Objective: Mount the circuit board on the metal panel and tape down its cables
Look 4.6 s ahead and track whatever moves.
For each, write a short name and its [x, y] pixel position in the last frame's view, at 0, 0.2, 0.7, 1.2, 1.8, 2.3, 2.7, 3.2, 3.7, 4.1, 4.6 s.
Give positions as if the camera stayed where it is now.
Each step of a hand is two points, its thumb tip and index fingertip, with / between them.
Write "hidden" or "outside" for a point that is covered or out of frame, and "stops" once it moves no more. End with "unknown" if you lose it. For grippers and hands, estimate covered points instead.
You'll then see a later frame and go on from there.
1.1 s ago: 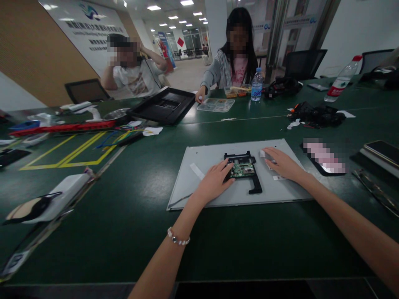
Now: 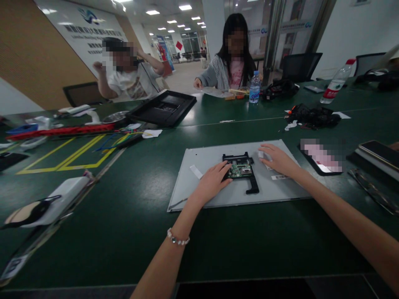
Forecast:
long white tape strip: [196, 172] [196, 172] [196, 172] [196, 172] [196, 172] [196, 172] [196, 172] [197, 173] [197, 173] [200, 171] [211, 174]
small white tape piece: [261, 154] [262, 156] [250, 147] hidden hidden hidden hidden hidden [229, 153] stops
left hand: [231, 180]/[232, 165] [231, 180]/[231, 165] [230, 179]/[231, 164] [231, 179]/[231, 165] [230, 179]/[230, 164] [230, 179]/[230, 165] [230, 179]/[230, 165] [219, 166]/[218, 157] [194, 169]/[193, 166] [194, 165]/[196, 166] [206, 170]/[207, 170]
right hand: [263, 159]/[257, 150] [261, 157]/[258, 155] [252, 148]/[249, 148] [233, 152]/[228, 152] [231, 154]/[227, 155] [231, 155]/[228, 157] [231, 156]/[228, 156] [232, 155]/[228, 155] [234, 151]/[229, 152] [225, 176]/[219, 174] [224, 188]/[218, 184]

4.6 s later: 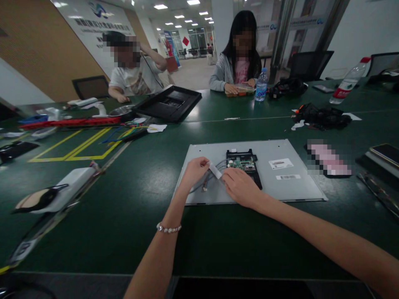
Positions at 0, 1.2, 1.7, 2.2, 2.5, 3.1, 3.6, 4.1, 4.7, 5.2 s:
small white tape piece: [233, 150] [233, 150] [233, 150] [233, 150] [233, 150] [233, 150] [233, 150] [233, 150] [244, 145] [264, 153]
left hand: [209, 165]/[210, 166] [207, 165]/[207, 167] [206, 170]/[210, 168] [214, 176]/[212, 172] [213, 177]/[212, 171] [203, 167]/[205, 168] [200, 159]/[203, 159] [206, 161]/[209, 162] [203, 160]/[204, 159] [204, 166]/[207, 167]
right hand: [227, 184]/[221, 181] [226, 187]/[215, 180] [224, 188]/[216, 182] [224, 190]/[216, 185] [222, 192]/[215, 185] [223, 195]/[221, 193] [236, 165]/[231, 163] [239, 153]/[236, 150] [247, 147]/[243, 147] [269, 157]/[263, 153]

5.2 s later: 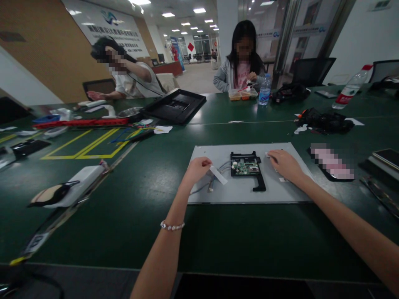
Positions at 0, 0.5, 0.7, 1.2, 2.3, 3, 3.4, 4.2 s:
long white tape strip: [218, 174] [208, 170] [207, 169] hidden [205, 168] [206, 168] [207, 169] [214, 165]
left hand: [210, 166]/[212, 166] [201, 163]/[207, 162] [202, 162]/[206, 158] [220, 171]/[220, 165] [235, 177]/[241, 165] [214, 159]/[216, 154] [204, 167]/[207, 162] [211, 159]/[211, 159]
right hand: [272, 159]/[266, 155] [271, 159]/[267, 154] [271, 159]/[267, 153] [269, 160]/[265, 156] [251, 154]/[247, 154] [250, 155]/[246, 156] [249, 153]/[244, 152] [235, 163]/[225, 156]

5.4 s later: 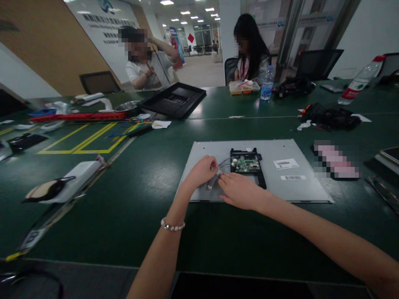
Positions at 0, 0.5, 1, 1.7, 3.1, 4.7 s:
long white tape strip: [218, 171] [217, 171] [218, 173] [218, 172] [220, 173] [203, 163]
left hand: [216, 169]/[217, 168] [218, 170]/[216, 167] [219, 175]/[216, 167] [220, 177]/[217, 166] [212, 163]/[212, 161] [236, 171]/[239, 161]
right hand: [220, 196]/[218, 184] [222, 200]/[218, 183] [226, 207]/[222, 187] [228, 207]/[223, 189] [253, 151]/[249, 151] unknown

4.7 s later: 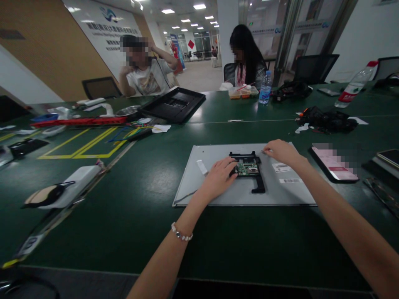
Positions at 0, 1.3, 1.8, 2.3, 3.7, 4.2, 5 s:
long white tape strip: [202, 167] [202, 167] [202, 167] [202, 163] [211, 170] [213, 171] [214, 173]
left hand: [235, 175]/[238, 165] [235, 177]/[241, 166] [236, 177]/[241, 166] [203, 156]/[206, 150] [204, 160]/[208, 160] [208, 163]/[211, 162] [217, 175]/[215, 171]

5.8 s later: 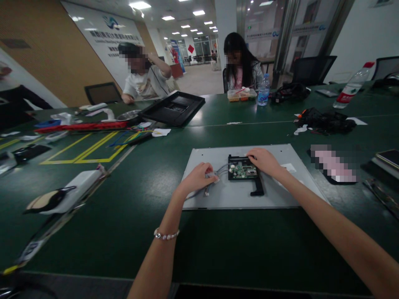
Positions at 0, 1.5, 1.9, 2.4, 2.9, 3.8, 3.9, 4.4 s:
long white tape strip: [213, 175] [211, 171] [211, 174] [206, 173] stops
left hand: [216, 178]/[213, 174] [215, 174]/[212, 167] [208, 172]/[210, 168] [199, 166]/[204, 164] [223, 168]/[225, 159] [238, 181]/[241, 169] [238, 180]/[241, 169] [238, 178]/[239, 165]
right hand: [251, 157]/[246, 158] [253, 153]/[249, 153] [264, 151]/[261, 152] [268, 158]/[262, 154] [264, 154]/[261, 156] [249, 157]/[246, 159] stops

